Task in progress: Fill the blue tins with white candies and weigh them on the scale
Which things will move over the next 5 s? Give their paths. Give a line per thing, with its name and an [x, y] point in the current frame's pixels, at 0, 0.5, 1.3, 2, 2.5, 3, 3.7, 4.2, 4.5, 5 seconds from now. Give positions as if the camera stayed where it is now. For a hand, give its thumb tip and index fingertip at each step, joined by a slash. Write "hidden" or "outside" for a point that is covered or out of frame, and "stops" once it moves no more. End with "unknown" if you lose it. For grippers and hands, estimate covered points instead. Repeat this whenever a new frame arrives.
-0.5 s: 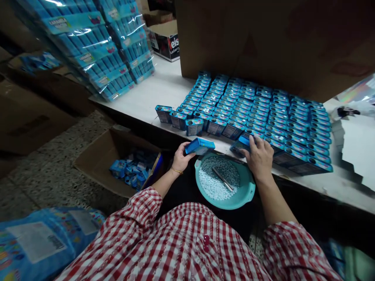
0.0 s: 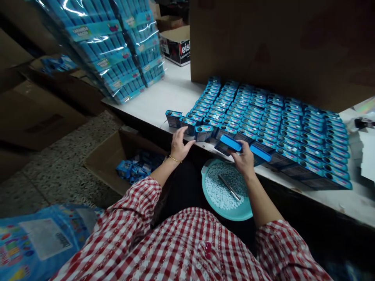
blue candy tin: [229, 146] [233, 145] [233, 145] [233, 145] [233, 145] [233, 145] [222, 163] [218, 206] [201, 176] [204, 181]
blue candy tin: [173, 119] [169, 115] [159, 108] [164, 100] [178, 102] [185, 103] [188, 103] stops
blue candy tin: [188, 126] [188, 126] [175, 121] [182, 109] [182, 109] [184, 109] stops
blue candy tin: [204, 133] [202, 133] [190, 137] [179, 116] stops
left hand: [196, 143]/[191, 128] [185, 128]/[187, 116] [172, 123]/[171, 117] [174, 110]/[178, 100] [173, 100]/[176, 98] [177, 102]/[179, 100] [204, 171]/[202, 153] [216, 211]/[220, 199] [207, 177]/[203, 172] [210, 180]/[207, 175]
right hand: [230, 151]/[234, 142] [211, 139]/[207, 129] [194, 134]/[189, 132] [186, 120]/[182, 112] [212, 159]/[207, 151] [213, 166]/[207, 158] [231, 163]/[228, 161] unknown

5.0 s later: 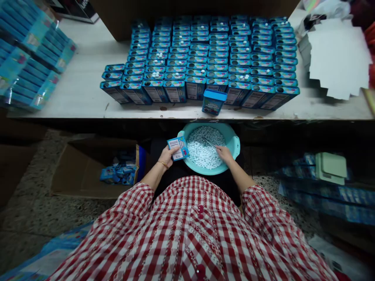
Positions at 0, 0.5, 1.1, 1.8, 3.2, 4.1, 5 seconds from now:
blue candy tin: [178, 148] [174, 135] [183, 146] [182, 139] stops
narrow metal scoop: [212, 144] [212, 132] [201, 151] [206, 138] [214, 136] [203, 140] [209, 138]
left hand: [181, 145]/[179, 142] [176, 132]/[173, 131] [185, 144]/[181, 142] [185, 144]/[180, 137] stops
right hand: [218, 149]/[214, 147] [217, 141]/[217, 138] [203, 155]/[199, 153] [216, 143]/[210, 142] [221, 138]/[216, 136] [215, 144]/[207, 144] [218, 142]/[214, 140]

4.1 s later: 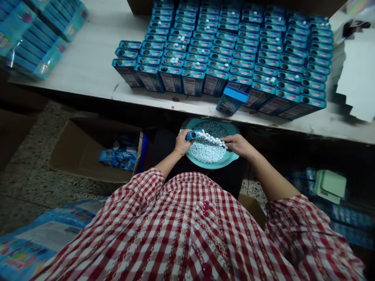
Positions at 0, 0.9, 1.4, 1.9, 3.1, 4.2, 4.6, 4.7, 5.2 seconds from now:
narrow metal scoop: [212, 140] [217, 138] [202, 150] [207, 139] [202, 151] [210, 137] [218, 137] [217, 137] [213, 138]
left hand: [194, 140]/[192, 132] [193, 141]/[189, 133] [193, 138]/[186, 131] [198, 141]/[196, 134] [195, 139]/[189, 132] [197, 142]/[194, 135] [195, 142]/[190, 134] [196, 142]/[190, 134] [202, 143]/[196, 134]
right hand: [224, 146]/[215, 144] [226, 144]/[221, 141] [214, 154]/[208, 151] [224, 140]/[217, 142] [213, 155]/[207, 153] [223, 138]/[218, 139] [232, 143]/[225, 139] [231, 143]/[224, 138] [228, 145]/[222, 138]

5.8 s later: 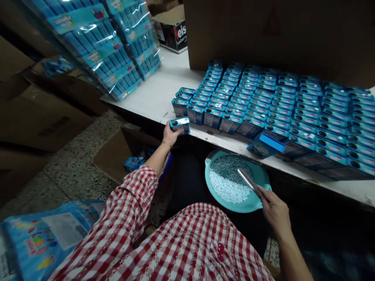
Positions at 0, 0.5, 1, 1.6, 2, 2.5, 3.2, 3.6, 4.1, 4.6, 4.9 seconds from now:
blue candy tin: [180, 126] [178, 113] stops
blue candy tin: [267, 146] [267, 146] [266, 146] [206, 172] [203, 172] [206, 171] [214, 170] [217, 172] [220, 178] [223, 181] [206, 170]
narrow metal scoop: [249, 183] [241, 185] [237, 190] [240, 179] [226, 186] [223, 184] [240, 179] [236, 177] [239, 173] [230, 167] [245, 172]
left hand: [184, 129]/[177, 122] [176, 118]/[167, 106] [269, 157]/[288, 147] [205, 175]/[204, 165] [203, 175]/[202, 169] [208, 174]/[205, 166] [212, 175]/[212, 166] [215, 178]/[217, 169] [219, 181]/[220, 170] [232, 199]/[224, 169] [212, 177]/[209, 166]
right hand: [261, 194]/[255, 186] [252, 195]/[246, 188] [249, 201]/[242, 193] [250, 188]/[245, 183] [231, 191]/[228, 191] [231, 189]/[228, 188] [255, 189]/[245, 184] [251, 180]/[246, 179] [248, 184]/[242, 179] [227, 182]/[225, 177] [248, 184]/[245, 182]

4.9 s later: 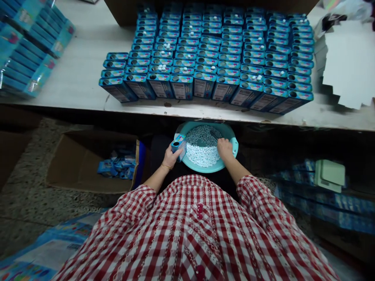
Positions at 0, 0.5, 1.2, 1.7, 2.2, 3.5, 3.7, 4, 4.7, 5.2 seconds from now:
blue candy tin: [178, 145] [176, 145] [192, 146] [189, 146] [182, 141] [191, 146] [186, 142] [183, 141] [188, 143] [192, 145]
narrow metal scoop: [215, 134] [197, 159] [204, 147] [207, 143] [197, 159] [201, 146] [209, 143] [200, 151] [206, 150] [202, 147]
left hand: [183, 149]/[180, 140] [175, 146]/[174, 142] [193, 152]/[194, 141] [191, 150]/[191, 141] [185, 147]/[181, 138] [192, 150]/[192, 141] [188, 148]/[186, 138] [185, 147]/[181, 138] [188, 149]/[187, 140] [190, 151]/[191, 141]
right hand: [220, 144]/[218, 143] [203, 160]/[200, 160] [216, 146]/[211, 147] [219, 142]/[214, 143] [206, 161]/[200, 160] [212, 144]/[209, 144] [219, 144]/[212, 142] [209, 155]/[206, 153] [219, 155]/[209, 153] [212, 147]/[208, 149]

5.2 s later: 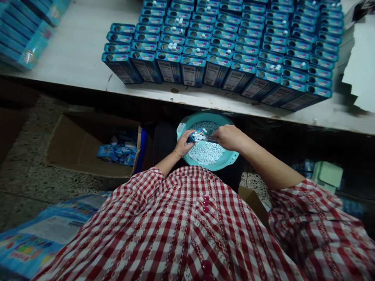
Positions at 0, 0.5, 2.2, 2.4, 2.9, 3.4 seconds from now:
blue candy tin: [196, 136] [193, 134] [192, 134] [194, 134] [191, 128] [142, 85]
narrow metal scoop: [207, 138] hidden [222, 139] [219, 138] [214, 147] [214, 147]
left hand: [194, 142]/[196, 131] [194, 140]/[193, 130] [191, 141]/[191, 130] [193, 141]/[191, 130] [193, 134]/[190, 124] [143, 90]/[135, 80]

